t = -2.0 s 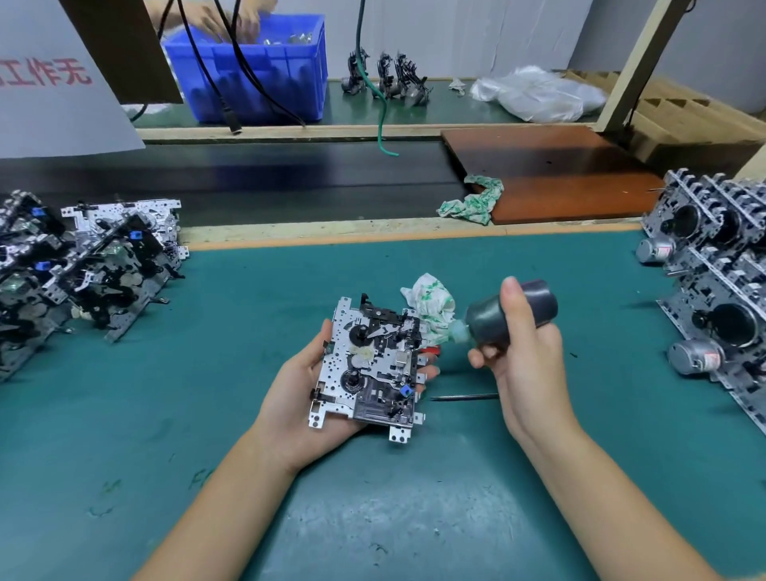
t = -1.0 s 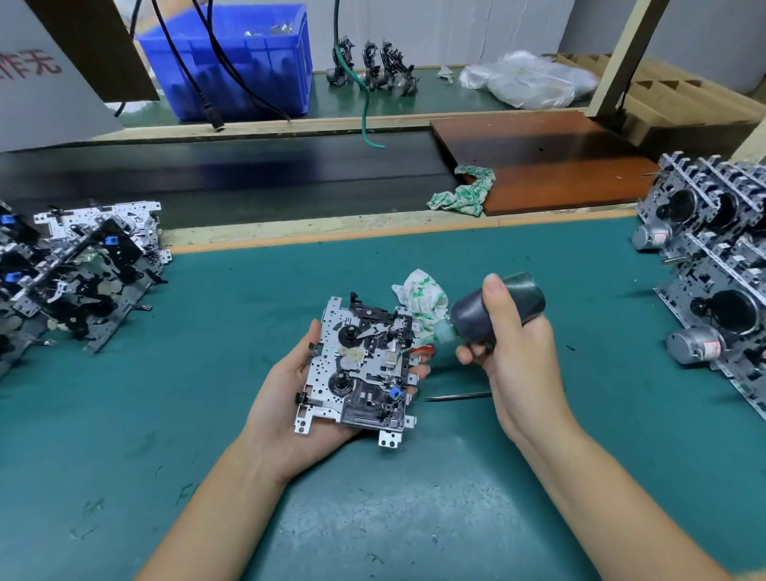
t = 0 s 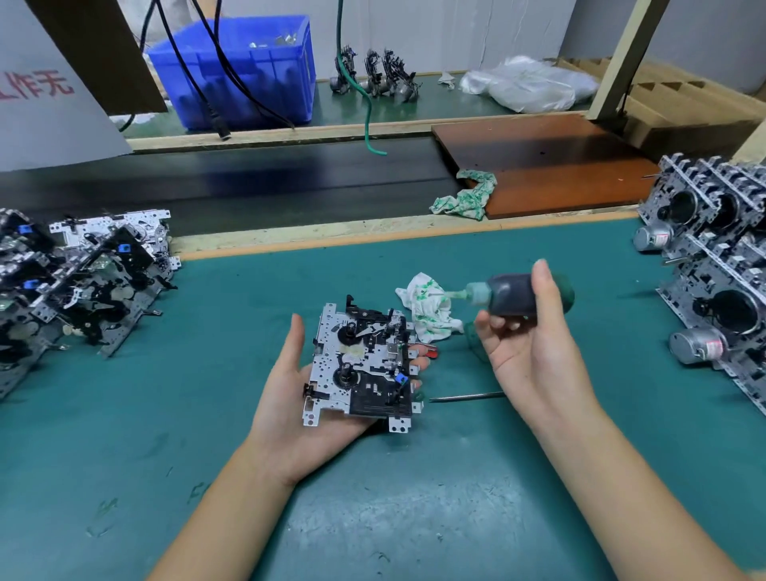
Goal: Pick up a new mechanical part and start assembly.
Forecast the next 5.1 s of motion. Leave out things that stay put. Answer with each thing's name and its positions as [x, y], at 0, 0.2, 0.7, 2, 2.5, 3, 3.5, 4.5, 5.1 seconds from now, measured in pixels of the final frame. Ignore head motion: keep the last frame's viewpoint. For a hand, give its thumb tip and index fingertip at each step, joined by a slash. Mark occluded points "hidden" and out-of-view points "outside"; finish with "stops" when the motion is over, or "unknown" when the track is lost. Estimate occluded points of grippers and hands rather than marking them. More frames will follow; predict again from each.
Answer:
metal cassette mechanism with motor: [364, 365] [363, 364] [365, 336] [372, 422] [372, 422] [372, 422] [397, 433] [364, 383] [382, 361]
dark squeeze bottle with green nozzle: [517, 295] [522, 294] [542, 288] [505, 302] [499, 302] [527, 303] [513, 281] [474, 305] [474, 305]
crumpled white rag with green stains: [427, 307] [427, 307] [427, 307] [427, 307] [450, 319] [446, 317] [432, 311] stops
left hand: [315, 313]/[402, 338] [306, 307]/[403, 336] [377, 349]/[401, 304] [380, 302]/[384, 297] [438, 323]/[427, 311] [443, 324]/[429, 311] [465, 451]/[425, 412] [335, 320]/[370, 345] [308, 295]/[417, 334]
right hand: [539, 263]/[501, 278] [542, 260]/[506, 276] [564, 255]/[534, 272] [487, 278]/[489, 286] [482, 278]/[486, 287] [524, 271]/[519, 294] [512, 268]/[518, 277] [410, 358]/[444, 388] [419, 337]/[390, 366]

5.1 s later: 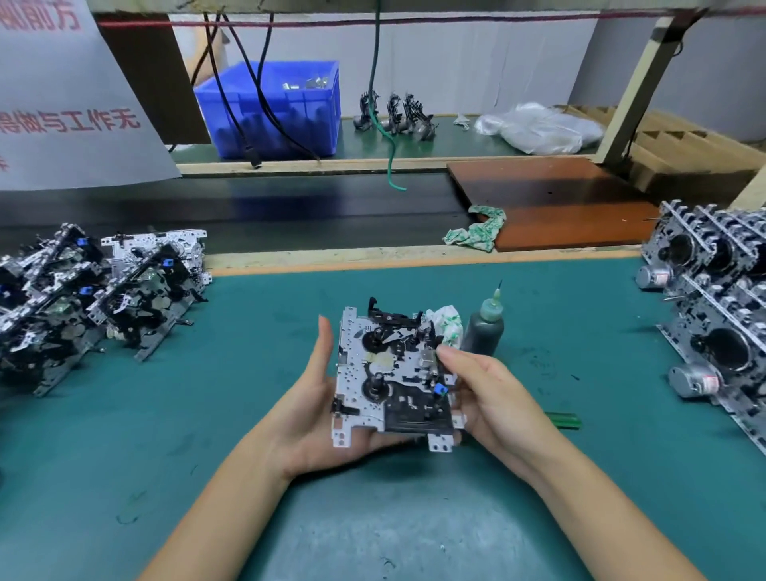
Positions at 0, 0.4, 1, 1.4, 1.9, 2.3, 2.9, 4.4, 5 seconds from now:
metal cassette mechanism with motor: [394, 379] [376, 372] [363, 376] [369, 376] [369, 378] [368, 377] [373, 381] [375, 381] [359, 353]
green-handled screwdriver: [560, 420] [560, 420] [560, 420] [518, 428] [470, 435] [474, 439] [481, 444] [503, 451] [474, 419]
left hand: [333, 313]/[427, 355] [326, 309]/[425, 351] [312, 312]/[402, 343] [335, 321]/[407, 345] [339, 326]/[404, 350] [335, 323]/[401, 345] [340, 328]/[408, 354] [339, 325]/[407, 350] [295, 306]/[384, 333]
right hand: [429, 357]/[402, 382] [421, 356]/[435, 387] [455, 382]/[472, 381] [440, 352]/[446, 371] [399, 382]/[417, 425] [401, 382]/[412, 420] [402, 383]/[430, 433] [408, 379]/[460, 429] [423, 367]/[443, 405]

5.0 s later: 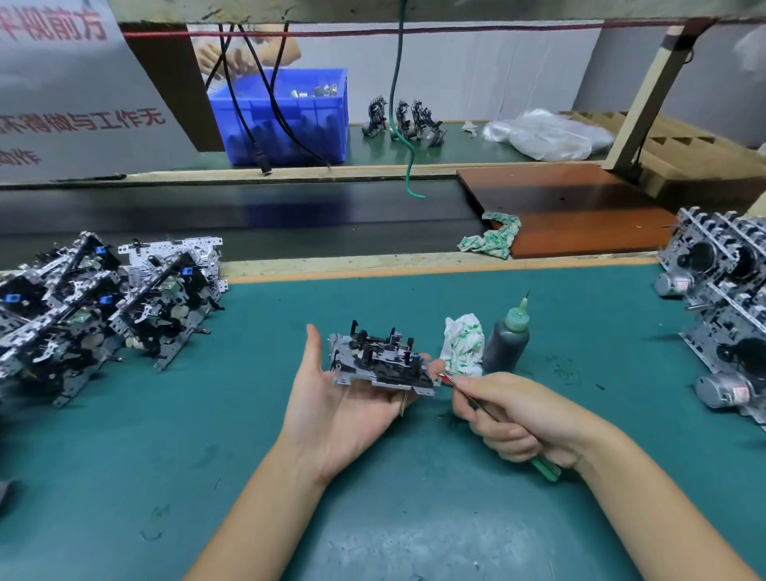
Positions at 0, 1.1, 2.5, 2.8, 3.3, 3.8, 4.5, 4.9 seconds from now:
metal cassette mechanism with motor: [381, 362] [433, 425] [425, 428] [429, 430] [427, 438] [422, 441] [426, 447] [432, 446]
green-handled screwdriver: [509, 431] [512, 392] stops
left hand: [319, 314]/[407, 341] [368, 338]/[370, 400] [426, 472]/[347, 491] [429, 527]/[360, 496] [431, 519]/[348, 510] [417, 510]/[345, 504] [416, 555]/[331, 506] [361, 425]/[356, 494]
right hand: [451, 376]/[471, 416] [462, 473]/[508, 449] [455, 486]/[500, 463] [459, 474]/[503, 461] [460, 485]/[511, 472] [453, 503]/[508, 489] [461, 495]/[513, 489] [475, 400]/[513, 468]

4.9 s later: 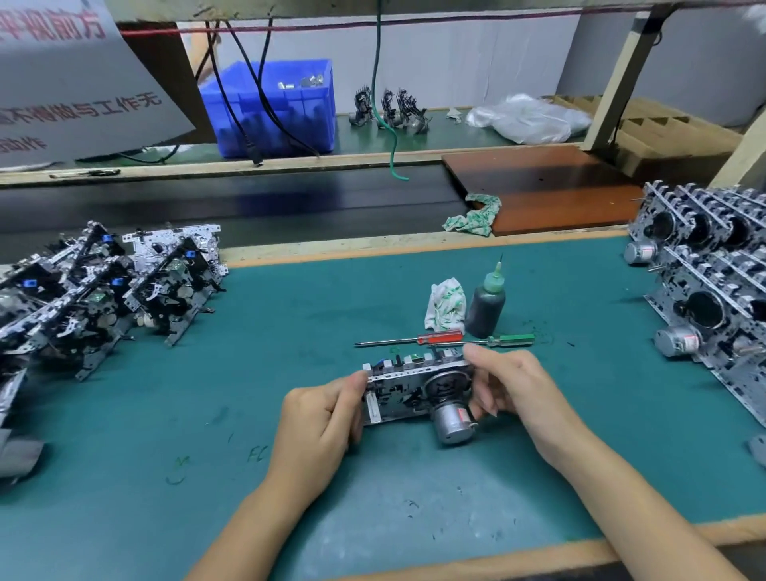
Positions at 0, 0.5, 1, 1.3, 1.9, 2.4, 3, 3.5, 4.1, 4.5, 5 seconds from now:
metal cassette mechanism with motor: [419, 391] [426, 396] [438, 388] [443, 390] [448, 388] [450, 388] [456, 388] [449, 390] [444, 381] [436, 371] [431, 373]
left hand: [357, 374]/[355, 435] [406, 374]/[381, 368] [438, 354]/[446, 344] [438, 353]/[452, 350] [438, 350]/[453, 340] [436, 350]/[448, 341] [437, 353]/[450, 342] [438, 353]/[453, 341] [443, 336]/[451, 330] [449, 303]/[456, 301] [445, 319]/[451, 315]
right hand: [455, 350]/[489, 406] [447, 410]/[454, 362] [450, 396]/[449, 360] [444, 399]/[444, 358] [442, 398]/[442, 361] [450, 402]/[451, 367] [454, 400]/[453, 342] [433, 397]/[440, 360] [441, 388]/[449, 353] [481, 387]/[476, 378] [504, 392]/[478, 382]

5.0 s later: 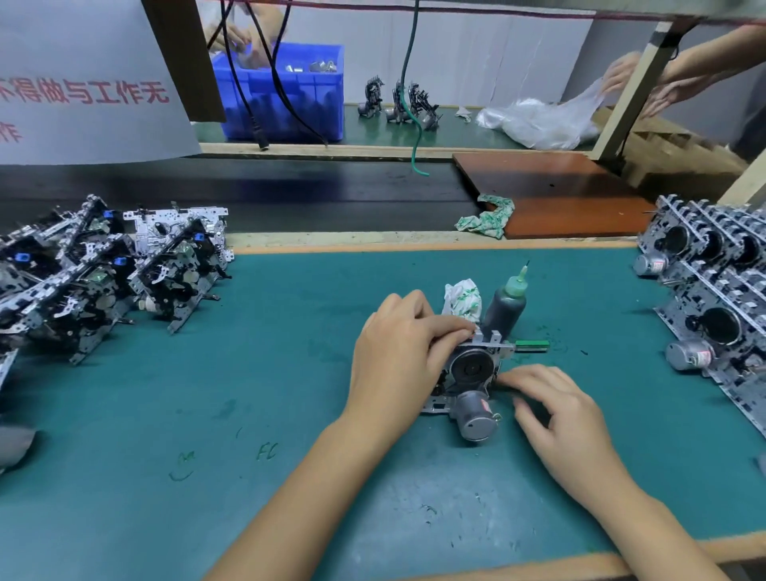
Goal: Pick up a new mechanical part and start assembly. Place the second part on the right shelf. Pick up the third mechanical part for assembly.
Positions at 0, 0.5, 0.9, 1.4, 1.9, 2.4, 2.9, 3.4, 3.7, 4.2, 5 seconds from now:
metal cassette mechanism with motor: [461, 377] [459, 400] [491, 393] [707, 259] [651, 263] [648, 248] stops
metal cassette mechanism with motor: hidden hidden hidden hidden hidden hidden outside outside [15, 484] [375, 402] [392, 402]
left hand: [471, 322]/[477, 318] [464, 367]/[447, 366] [515, 360]/[490, 363] [716, 200]/[711, 189] [636, 238]/[648, 221] [465, 257]/[450, 258] outside outside outside [355, 383]/[362, 375] [343, 350]/[332, 388]
right hand: [519, 398]/[493, 387] [463, 363]/[491, 358] [493, 374]/[526, 365] [705, 205]/[756, 234] [646, 222]/[663, 235] [454, 230]/[499, 247] outside outside [73, 420]/[63, 429] [363, 340]/[357, 336] [450, 364]/[437, 362]

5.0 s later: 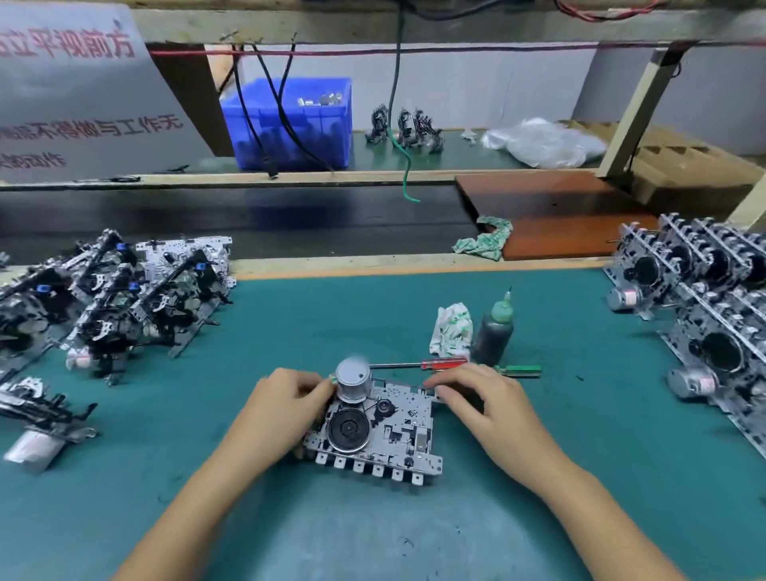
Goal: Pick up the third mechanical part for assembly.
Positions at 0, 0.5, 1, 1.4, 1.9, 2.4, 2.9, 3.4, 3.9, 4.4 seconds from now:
metal cassette mechanism with motor: [375, 429] [414, 424] [438, 427] [443, 425] [449, 427] stops
dark squeeze bottle with green nozzle: [493, 334] [493, 334] [493, 334] [493, 334] [493, 334] [535, 314] [508, 347] [502, 349] stops
left hand: [330, 376]/[317, 414] [391, 503]/[383, 368] [414, 488]/[415, 377] [428, 477]/[430, 375] [425, 490]/[428, 369] [433, 395]/[434, 370] [442, 374]/[441, 376] stops
right hand: [436, 390]/[422, 388] [453, 385]/[442, 380] [456, 379]/[446, 378] [459, 377]/[449, 376] [490, 338]/[525, 310] [527, 313]/[531, 298] [490, 316]/[493, 348] [488, 330]/[486, 352] [484, 329]/[484, 348] [480, 332]/[482, 345]

